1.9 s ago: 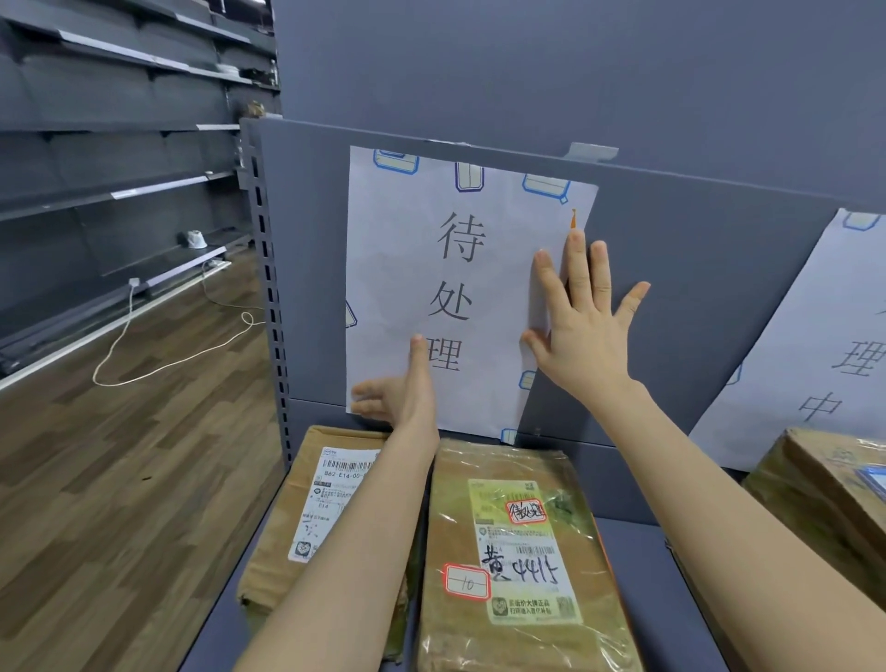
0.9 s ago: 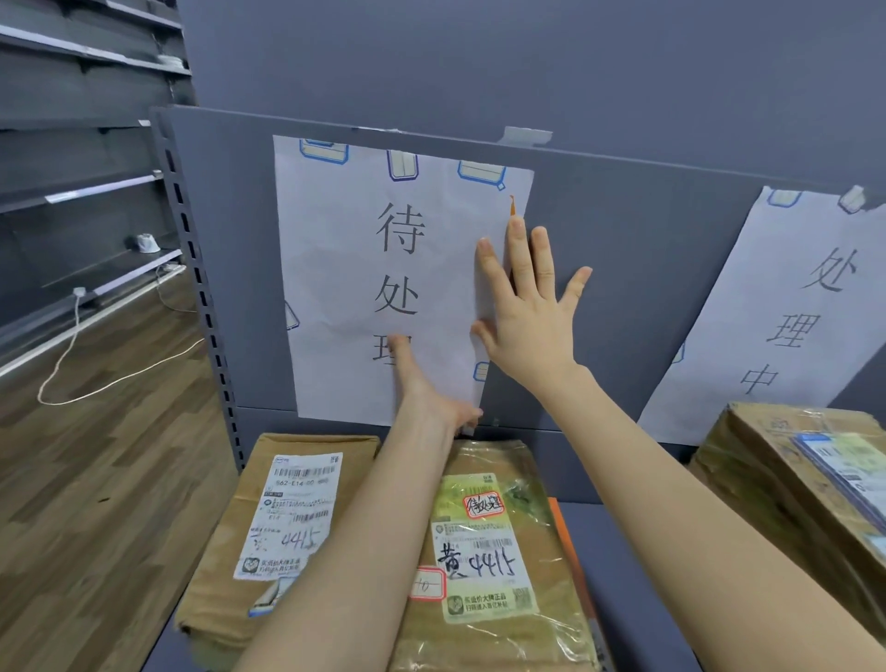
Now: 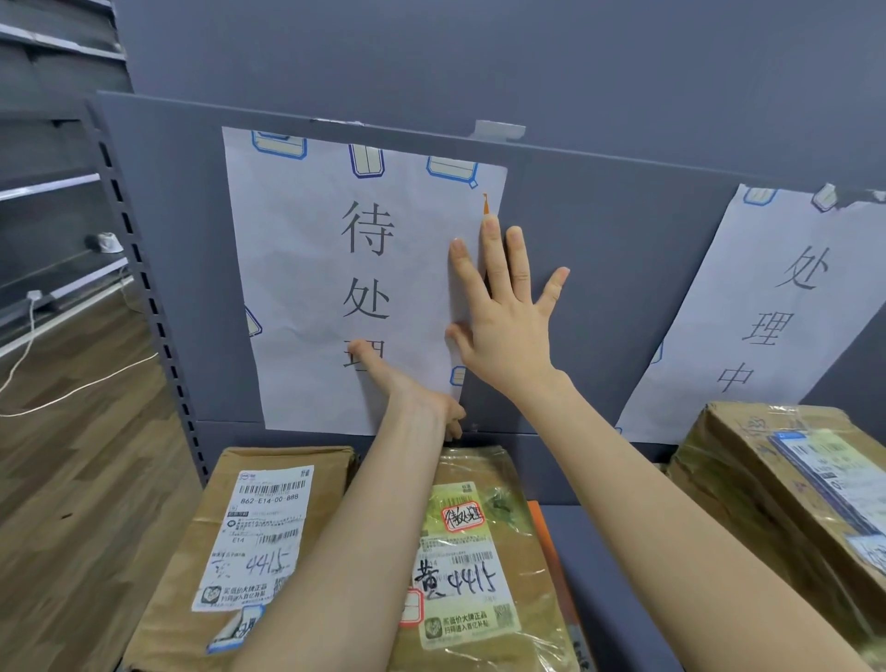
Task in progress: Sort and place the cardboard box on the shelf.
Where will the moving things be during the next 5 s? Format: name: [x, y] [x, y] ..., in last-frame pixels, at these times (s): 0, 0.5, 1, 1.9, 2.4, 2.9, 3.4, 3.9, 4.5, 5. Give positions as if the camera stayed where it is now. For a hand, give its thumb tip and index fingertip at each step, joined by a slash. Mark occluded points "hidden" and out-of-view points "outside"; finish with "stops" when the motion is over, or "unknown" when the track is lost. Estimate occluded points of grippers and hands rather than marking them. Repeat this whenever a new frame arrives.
left hand: [362, 329]/[422, 403] [402, 314]/[409, 386] [394, 326]/[392, 416] [401, 322]/[436, 373] [488, 667]/[472, 552] outside/[443, 603] outside/[461, 559] [621, 628]/[570, 505] outside unknown
right hand: [460, 330]/[463, 237] [458, 332]/[463, 239] [458, 335]/[463, 243] [458, 324]/[457, 237] [457, 324]/[459, 236] [454, 320]/[458, 232] [482, 362]/[481, 290] [700, 521]/[691, 465] outside outside

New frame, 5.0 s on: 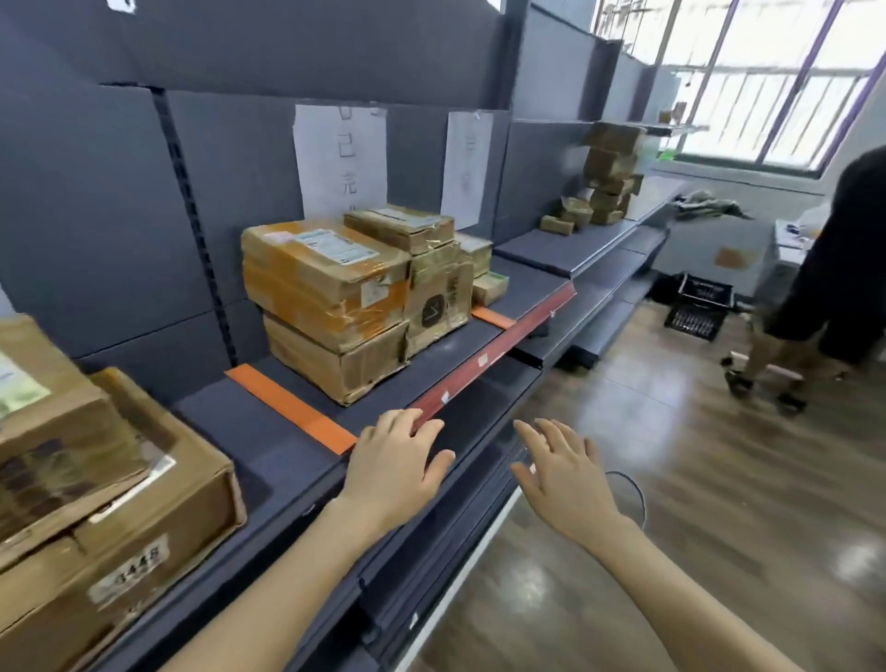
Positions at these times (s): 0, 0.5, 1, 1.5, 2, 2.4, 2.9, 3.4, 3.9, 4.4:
cardboard box with green stripe: [576, 211] [576, 211] [576, 211] [576, 211] [576, 211] [576, 211] [576, 211] [577, 206] [581, 192] [576, 199]
left hand: [450, 449]/[440, 412] [511, 353]/[501, 349] [597, 333]/[583, 338] [642, 287]/[628, 294] [628, 244]/[617, 254] [606, 223]/[594, 228] [597, 204]/[581, 209] [593, 213]/[568, 207] [579, 189]/[580, 197] [568, 202]/[581, 208]
right hand: [514, 467]/[519, 448] [547, 380]/[552, 367] [638, 346]/[642, 346] [677, 301]/[678, 305] [653, 249]/[655, 248] [624, 235]/[623, 229] [602, 217]/[597, 213] [587, 211]/[581, 217] [591, 202]/[586, 206] [585, 202]/[581, 201]

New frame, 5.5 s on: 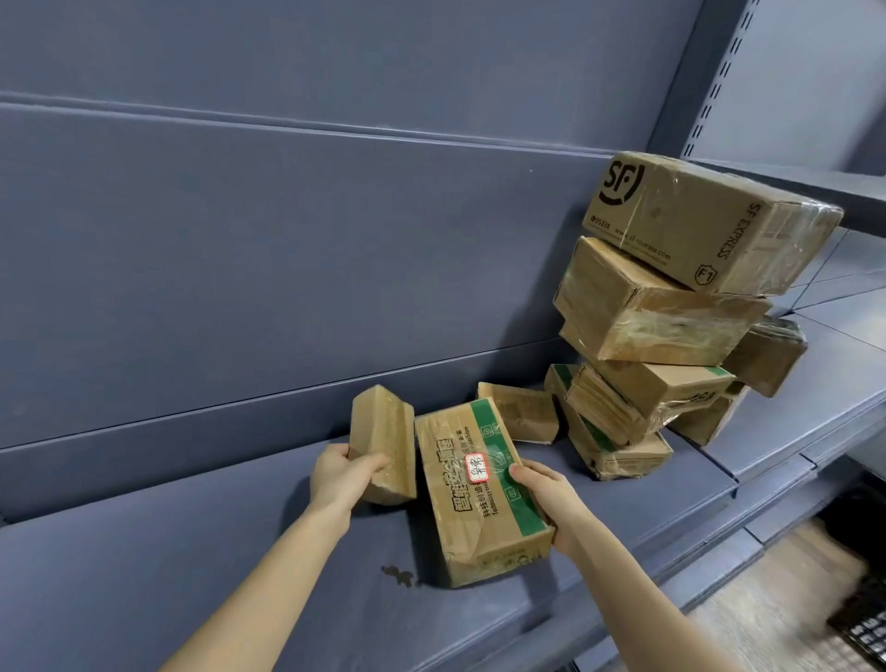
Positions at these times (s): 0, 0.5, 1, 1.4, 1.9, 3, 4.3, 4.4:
cardboard box with green stripe: [480, 488] [481, 487] [501, 491] [502, 490] [336, 474] hidden outside outside
small box with red-bordered sticker: [382, 443] [396, 463] [422, 461] [406, 452] [178, 498] hidden hidden hidden
left hand: [385, 460]/[372, 453] [391, 453]/[372, 445] [411, 462]/[404, 446] [395, 449]/[394, 451] [139, 491]/[179, 486] unknown
right hand: [506, 471]/[500, 466] [508, 476]/[494, 474] [525, 482]/[508, 480] [528, 477]/[513, 466] [376, 458]/[366, 447] outside outside outside

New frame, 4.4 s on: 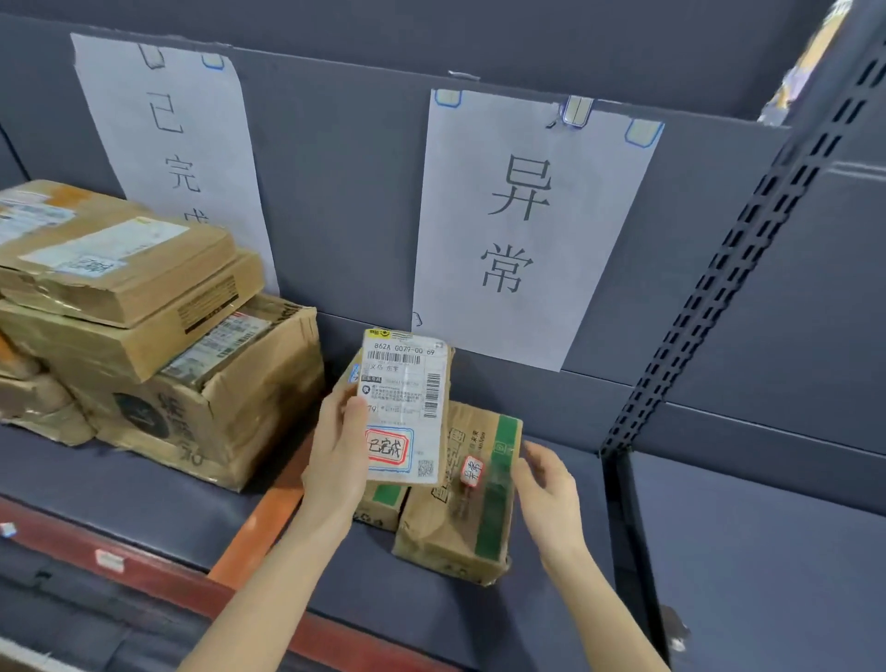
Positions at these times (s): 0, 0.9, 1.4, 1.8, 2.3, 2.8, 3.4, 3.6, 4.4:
cardboard box with green stripe: [464, 495] [464, 495] [464, 495] [457, 537] [475, 546] [453, 500] [349, 434] [355, 447] [384, 464]
small box with red-bordered sticker: [404, 407] [564, 526] [544, 529] stops
small box with blue-bordered sticker: [352, 374] [394, 379] [466, 407] [501, 448] [493, 451] [500, 409] [425, 394] [410, 374] [405, 373]
left hand: [360, 388]/[368, 374] [435, 432]/[359, 377] [493, 489]/[432, 399] [416, 516]/[397, 495] [451, 529]/[433, 526] [437, 486]/[414, 456] [316, 431]/[325, 420] [323, 434]/[335, 413] [344, 436]/[344, 417]
right hand: [514, 457]/[511, 435] [571, 532]/[595, 512] [500, 412]/[497, 413] [524, 440]/[536, 431] [517, 447]/[525, 437] [534, 415]/[533, 398] [446, 395]/[458, 384] [434, 374]/[449, 368] [445, 362]/[450, 365]

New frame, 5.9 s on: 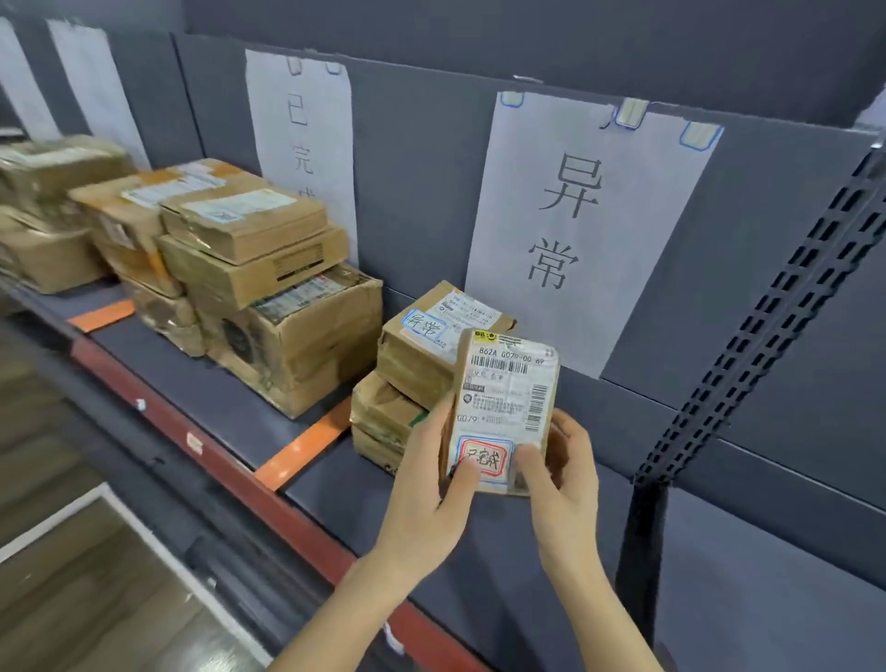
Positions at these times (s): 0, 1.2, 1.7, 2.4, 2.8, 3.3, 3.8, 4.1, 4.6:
small box with red-bordered sticker: [501, 413] [232, 187] [242, 187] stops
left hand: [475, 451]/[464, 384] [192, 218]/[184, 179] [194, 218]/[192, 184] [573, 488]/[591, 466] outside outside unknown
right hand: [514, 440]/[531, 413] [232, 181]/[263, 167] [255, 205]/[277, 183] [614, 544]/[636, 540] outside outside unknown

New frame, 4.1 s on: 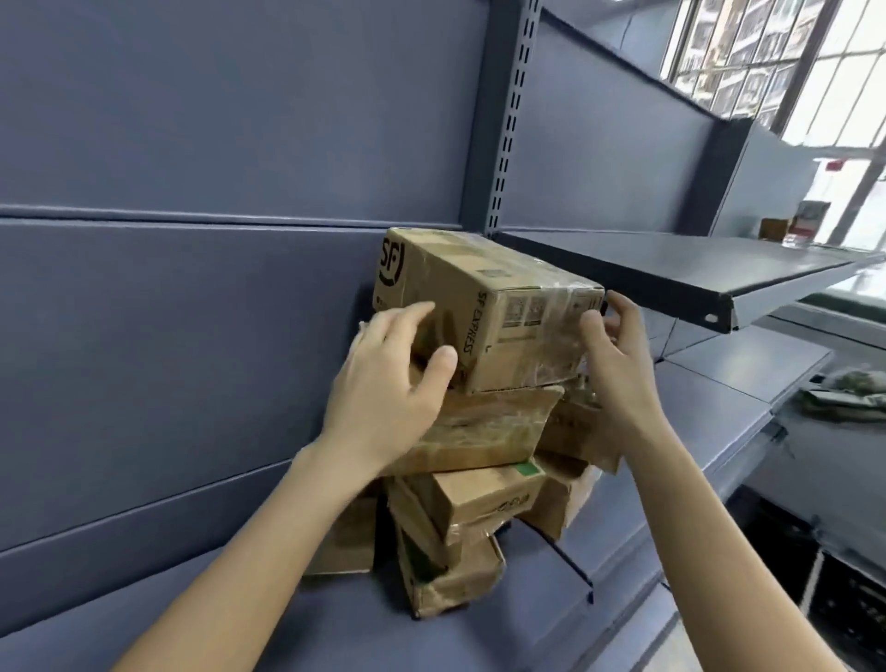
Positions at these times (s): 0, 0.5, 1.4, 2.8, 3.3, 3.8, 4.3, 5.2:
SF Express cardboard box: [485, 308] [493, 300] [237, 222] outside outside hidden hidden hidden
left hand: [451, 337]/[434, 288] [512, 282]/[462, 263] [131, 405]/[67, 279] outside unknown
right hand: [585, 307]/[595, 286] [581, 269]/[544, 287] [416, 350]/[374, 246] [153, 630]/[123, 620] outside unknown

